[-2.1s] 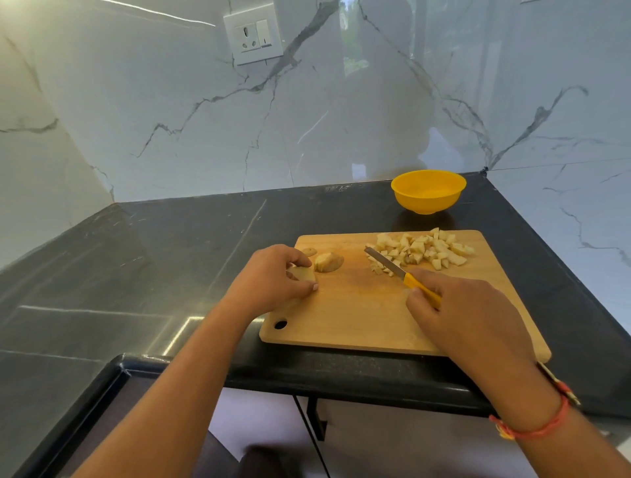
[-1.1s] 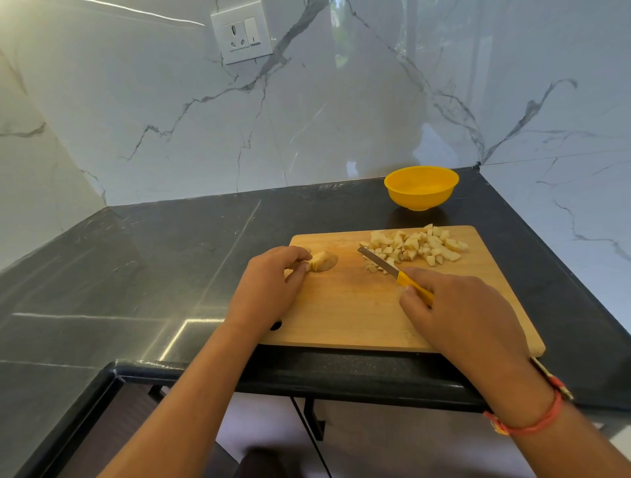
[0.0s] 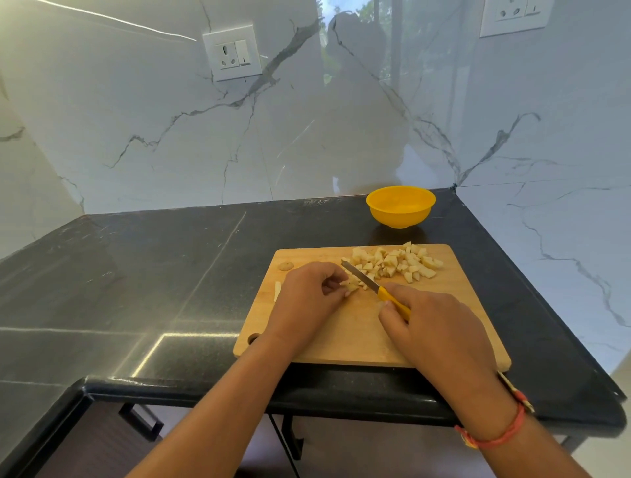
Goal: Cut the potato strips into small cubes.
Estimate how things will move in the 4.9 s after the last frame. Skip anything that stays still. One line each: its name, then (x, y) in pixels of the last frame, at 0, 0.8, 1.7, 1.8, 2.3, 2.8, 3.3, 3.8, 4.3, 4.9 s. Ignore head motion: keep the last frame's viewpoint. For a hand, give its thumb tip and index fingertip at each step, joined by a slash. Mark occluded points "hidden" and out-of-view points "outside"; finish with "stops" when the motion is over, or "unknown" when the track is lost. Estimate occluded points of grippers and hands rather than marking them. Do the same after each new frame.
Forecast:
yellow-handled knife: (380, 291) (370, 297) (368, 295) (362, 295) (366, 308) (375, 301) (356, 301) (378, 307) (355, 299) (380, 305)
left hand: (347, 287)/(350, 274) (345, 281)/(344, 281) (341, 284)/(339, 273) (342, 285)/(334, 272) (343, 283)/(331, 274) (336, 283)/(331, 270) (337, 284)/(332, 273) (337, 281)/(328, 270) (331, 285)/(330, 272) (335, 279)/(328, 271)
right hand: (383, 297)/(378, 274) (373, 302)/(368, 277) (372, 305)/(365, 277) (363, 302)/(358, 277) (375, 319)/(366, 288) (378, 311)/(370, 282) (363, 310)/(355, 291) (386, 326)/(375, 294) (356, 304)/(351, 279) (390, 321)/(377, 291)

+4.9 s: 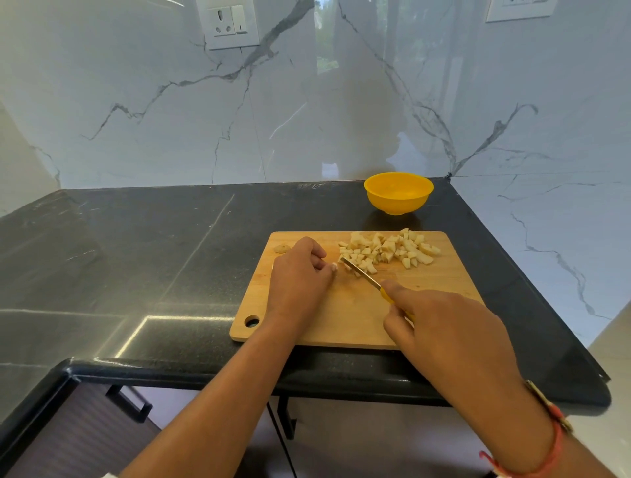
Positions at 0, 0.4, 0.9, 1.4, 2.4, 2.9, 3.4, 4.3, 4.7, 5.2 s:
yellow-handled knife: (382, 289) (382, 273) (386, 272) (405, 270) (367, 273) (367, 278) (362, 283) (359, 283) (370, 298) (352, 281)
bunch of potato strips: (334, 265) (341, 263) (348, 254) hidden hidden hidden hidden hidden hidden hidden
single potato strip: (274, 273) (274, 273) (274, 273) (274, 273) (310, 276) (335, 271) (333, 272) (331, 273) stops
left hand: (334, 263)/(327, 254) (355, 269)/(339, 250) (358, 258)/(344, 239) (359, 259)/(344, 239) (306, 282)/(305, 271) (334, 270)/(332, 266) (333, 268)/(334, 270) (329, 270)/(332, 267) stops
right hand: (391, 305)/(379, 275) (387, 280)/(379, 257) (393, 276)/(386, 280) (413, 273)/(401, 276) (377, 282)/(368, 262) (372, 287)/(367, 260) (366, 288)/(361, 264) (361, 290)/(355, 262) (378, 305)/(368, 278) (355, 288)/(347, 262)

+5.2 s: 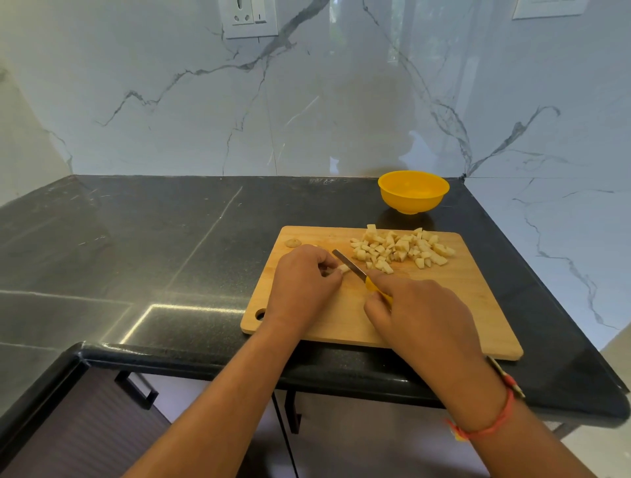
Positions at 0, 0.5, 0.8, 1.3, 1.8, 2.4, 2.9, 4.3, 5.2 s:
yellow-handled knife: (367, 279) (387, 297) (367, 280) (379, 297) (362, 282) (358, 279) (357, 279) (408, 259) (396, 266)
left hand: (341, 266)/(339, 262) (344, 264)/(340, 262) (339, 265)/(337, 262) (341, 264)/(338, 264) (336, 264)/(335, 263) (333, 263)/(336, 263) (334, 265)/(335, 260) (355, 266)/(335, 247) (309, 240)/(310, 230)
right hand: (370, 286)/(362, 259) (395, 305)/(386, 280) (370, 289)/(363, 260) (386, 305)/(378, 277) (368, 290)/(359, 263) (361, 286)/(355, 258) (359, 286)/(353, 259) (417, 267)/(410, 248) (404, 275)/(397, 252)

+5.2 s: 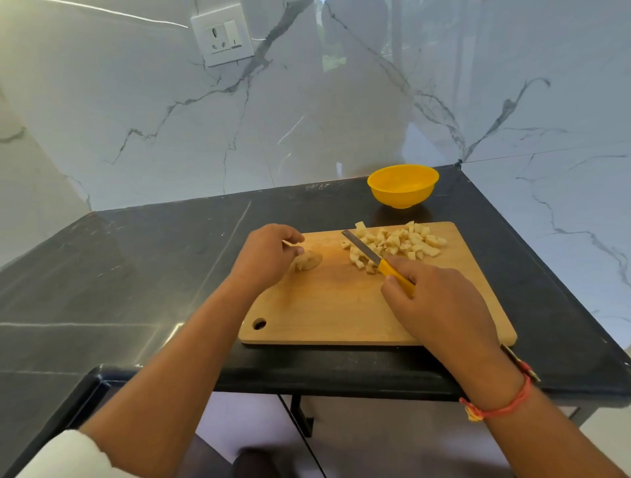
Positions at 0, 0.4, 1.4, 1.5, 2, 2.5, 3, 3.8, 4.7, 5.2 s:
yellow-handled knife: (381, 263) (373, 268) (360, 266) (360, 267) (360, 266) (360, 268) (360, 269) (360, 269) (357, 277) (359, 287)
rounded potato piece with skin: (308, 260) (309, 260) (303, 257) (305, 258) (324, 274) (326, 279) (324, 280) (334, 276) (334, 269) (332, 269)
left hand: (301, 247)/(302, 237) (316, 262)/(308, 248) (320, 259)/(321, 254) (320, 260)/(321, 256) (321, 276)/(329, 271) (327, 275)/(328, 263) (320, 272)/(323, 261) (337, 269)/(334, 262) (332, 260)/(333, 258) (331, 262)/(334, 265)
right hand: (387, 271)/(382, 249) (380, 277)/(374, 252) (363, 277)/(362, 263) (364, 276)/(363, 263) (363, 275)/(363, 261) (363, 277)/(362, 264) (363, 277)/(362, 267) (362, 277)/(363, 256) (361, 283)/(358, 257) (364, 291)/(356, 271)

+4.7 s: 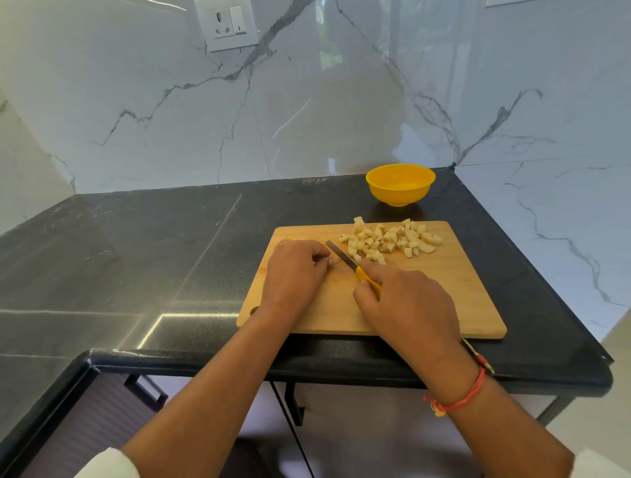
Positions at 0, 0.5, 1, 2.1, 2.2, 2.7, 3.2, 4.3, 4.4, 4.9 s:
yellow-handled knife: (357, 269) (358, 279) (362, 269) (349, 272) (351, 274) (365, 277) (375, 272) (347, 273) (348, 273) (355, 272)
rounded potato piece with skin: (332, 261) (330, 261) (328, 260) (319, 254) (319, 254) (321, 252) (306, 266) (325, 261) stops
left hand: (331, 253)/(331, 251) (330, 255)/(333, 257) (328, 255)/(330, 248) (327, 258)/(321, 245) (327, 258)/(319, 245) (320, 249)/(321, 239) (317, 262)/(311, 252) (326, 261)/(321, 253) (326, 260)/(321, 253) (321, 261)/(321, 251)
right hand: (360, 275)/(357, 250) (364, 282)/(355, 264) (365, 275)/(358, 249) (351, 276)/(346, 250) (353, 279)/(347, 260) (373, 289)/(364, 262) (378, 279)/(373, 252) (350, 277)/(344, 251) (351, 279)/(345, 256) (358, 281)/(352, 256)

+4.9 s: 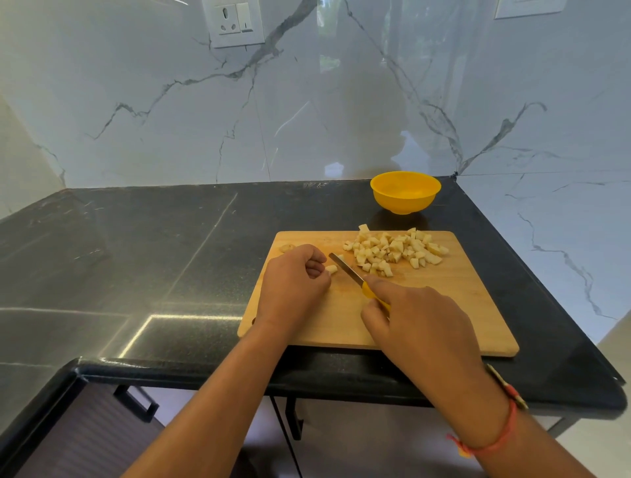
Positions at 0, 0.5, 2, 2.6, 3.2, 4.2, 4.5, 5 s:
yellow-handled knife: (364, 284) (367, 296) (351, 289) (382, 274) (386, 275) (371, 278) (362, 284) (373, 270)
rounded potato piece with skin: (330, 269) (329, 268) (322, 264) (324, 261) (352, 257) hidden hidden hidden
left hand: (326, 269)/(327, 259) (329, 269)/(326, 261) (323, 270)/(321, 258) (330, 263)/(318, 245) (360, 260)/(356, 238) (294, 255)/(293, 242) (310, 260)/(305, 243) (305, 242)/(301, 250)
right hand: (367, 294)/(360, 266) (375, 303)/(367, 282) (356, 296)/(347, 280) (388, 282)/(380, 255) (390, 282)/(384, 261) (379, 287)/(368, 260) (372, 292)/(361, 264) (380, 280)/(375, 256)

